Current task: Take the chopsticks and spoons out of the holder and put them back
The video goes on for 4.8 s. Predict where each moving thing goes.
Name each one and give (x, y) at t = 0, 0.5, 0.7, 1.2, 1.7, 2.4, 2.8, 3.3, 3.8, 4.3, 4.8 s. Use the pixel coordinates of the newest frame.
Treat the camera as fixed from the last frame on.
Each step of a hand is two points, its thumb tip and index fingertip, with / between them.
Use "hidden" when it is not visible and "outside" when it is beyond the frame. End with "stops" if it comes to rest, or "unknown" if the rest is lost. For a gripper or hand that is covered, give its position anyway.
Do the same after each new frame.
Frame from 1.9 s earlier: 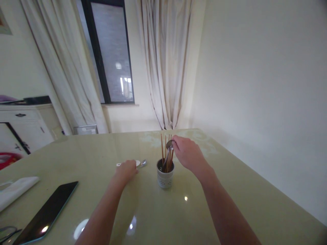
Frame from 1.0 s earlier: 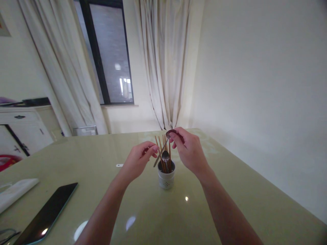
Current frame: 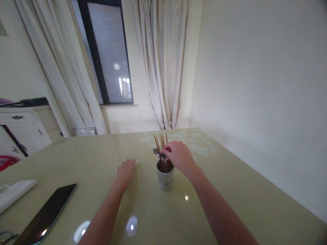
gray utensil holder: (166, 178) (166, 178) (166, 178) (166, 178) (166, 178) (166, 175) (170, 174) (198, 161) (201, 165) stops
white ceramic spoon: (133, 163) (141, 141) (157, 147) (170, 151) (170, 169) (169, 167) (173, 166) (203, 156) stops
large metal spoon: (164, 159) (164, 159) (164, 159) (164, 159) (164, 159) (163, 158) (167, 157) (199, 148) stops
slender metal spoon: (157, 155) (157, 155) (157, 155) (157, 155) (157, 155) (157, 153) (161, 152) (194, 143) stops
bunch of wooden chopsticks: (162, 150) (162, 150) (162, 150) (162, 150) (162, 150) (164, 147) (168, 146) (201, 140) stops
left hand: (130, 167)/(135, 165) (143, 142)/(143, 142) (160, 147)/(160, 145) (158, 153)/(158, 156) (157, 152)/(157, 155) (159, 178)/(157, 168) (158, 182)/(158, 171) (157, 181)/(159, 173) (167, 189)/(164, 194) (172, 196)/(177, 189) (154, 176)/(151, 193)
right hand: (162, 151)/(163, 153) (162, 137)/(162, 142) (158, 141)/(159, 141) (173, 140)/(171, 143) (179, 142)/(178, 148) (160, 178)/(173, 158) (163, 175)/(171, 162) (192, 159)/(202, 155) (174, 172)/(175, 159) (154, 198)/(151, 184) (197, 155)/(217, 151)

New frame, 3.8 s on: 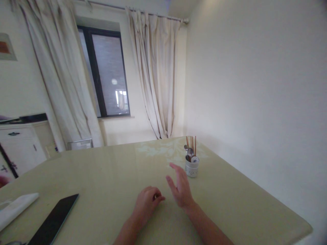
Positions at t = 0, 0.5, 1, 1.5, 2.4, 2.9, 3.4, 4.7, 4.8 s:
gray utensil holder: (192, 169) (192, 169) (192, 169) (187, 169) (155, 201) (155, 200) (155, 201) (155, 196) (155, 196)
white ceramic spoon: (195, 161) (195, 161) (195, 161) (190, 162) (159, 191) (156, 193) (155, 190) (158, 184) (158, 184)
large metal spoon: (191, 154) (191, 154) (191, 154) (186, 155) (152, 180) (148, 189) hidden (146, 178) (146, 178)
slender metal spoon: (186, 150) (186, 150) (186, 150) (182, 151) (146, 175) (149, 179) hidden (152, 171) (152, 171)
bunch of wooden chopsticks: (192, 146) (192, 146) (192, 146) (188, 147) (154, 167) (160, 172) (162, 173) (131, 208) (131, 208)
left hand: (163, 194)/(160, 199) (167, 200)/(172, 193) (151, 181)/(148, 198) (150, 179)/(148, 196) (154, 158)/(156, 159) (164, 164)/(163, 168) (168, 165)/(167, 170) (140, 174)/(138, 170) (138, 175)/(136, 170)
right hand: (168, 176)/(169, 164) (151, 199)/(148, 188) (189, 160)/(206, 156) (183, 166)/(193, 157) (149, 208)/(154, 175) (147, 209)/(151, 185) (148, 207)/(151, 180) (148, 206)/(153, 175) (148, 206)/(153, 175)

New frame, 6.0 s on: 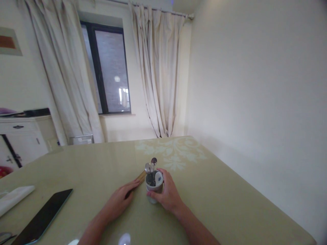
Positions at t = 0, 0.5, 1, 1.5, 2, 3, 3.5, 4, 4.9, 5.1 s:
white ceramic spoon: (159, 179) (155, 184) (154, 183) (154, 185) (154, 185) (154, 185) (153, 184) (153, 165) (131, 176) (133, 178)
large metal spoon: (148, 171) (147, 173) (118, 163) (126, 166) (135, 172) (130, 169) stops
slender metal spoon: (154, 167) (152, 170) (152, 170) (152, 172) (151, 164) (125, 171) (133, 174) (137, 176) (135, 180) hidden
bunch of wooden chopsticks: (137, 182) (128, 179) stops
left hand: (134, 193)/(141, 184) (149, 162)/(146, 168) (117, 139)/(115, 145) (128, 166)/(127, 161) (138, 174)/(138, 170) (127, 170)/(125, 174) (131, 176)/(131, 177) (138, 173)/(138, 175) (132, 171)/(130, 174) (134, 173)/(132, 176)
right hand: (147, 195)/(157, 170) (140, 205)/(151, 174) (143, 204)/(154, 172) (150, 164)/(148, 167) (155, 148)/(154, 150) (148, 182)/(153, 169) (160, 177)/(152, 172) (157, 157)/(156, 161) (151, 179)/(150, 179) (153, 181)/(152, 180)

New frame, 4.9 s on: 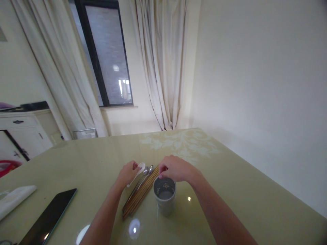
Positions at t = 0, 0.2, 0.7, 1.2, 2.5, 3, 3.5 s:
gray utensil holder: (165, 198) (167, 201) (166, 201) (166, 193) stops
wooden chopstick: hidden hidden hidden hidden (154, 167) (171, 158) (163, 166)
left hand: (138, 166)/(137, 169) (141, 169)/(139, 172) (157, 179)/(154, 179) (154, 183)/(151, 183) (157, 159)/(157, 161) (154, 170)/(153, 173) unknown
right hand: (162, 178)/(160, 178) (164, 180)/(162, 179) (165, 181)/(162, 180) (167, 172)/(164, 173) (158, 151)/(162, 159) (169, 142)/(173, 152) (165, 148)/(169, 158)

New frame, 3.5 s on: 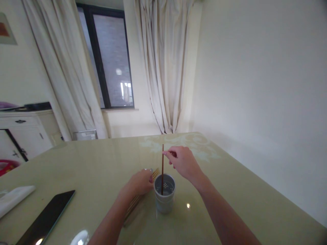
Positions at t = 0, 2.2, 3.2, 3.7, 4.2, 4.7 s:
wooden chopstick: hidden hidden (170, 163) (166, 168) stops
wooden chopstick: hidden hidden hidden hidden (156, 153) (174, 159)
right hand: (164, 152)/(168, 162) (162, 158)/(167, 164) (168, 149)/(170, 158) (165, 158)/(166, 165) (164, 144)/(165, 156) (176, 137)/(176, 147)

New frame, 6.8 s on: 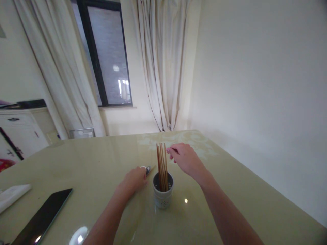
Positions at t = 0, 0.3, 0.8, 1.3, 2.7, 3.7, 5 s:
white ceramic spoon: hidden hidden hidden hidden (147, 153) (158, 182) (158, 182)
wooden chopstick: (149, 173) (148, 177) (143, 170) (166, 152) (166, 163) hidden hidden
left hand: (144, 181)/(145, 180) (143, 180)/(144, 180) (147, 159)/(146, 163) (154, 154)/(153, 161) (149, 145)/(146, 148) (144, 172)/(145, 172) (149, 173)/(150, 173)
right hand: (168, 149)/(169, 159) (166, 151)/(168, 155) (163, 149)/(162, 147) (171, 135)/(168, 140) (165, 145)/(165, 147) (162, 161)/(162, 164) (169, 153)/(168, 157)

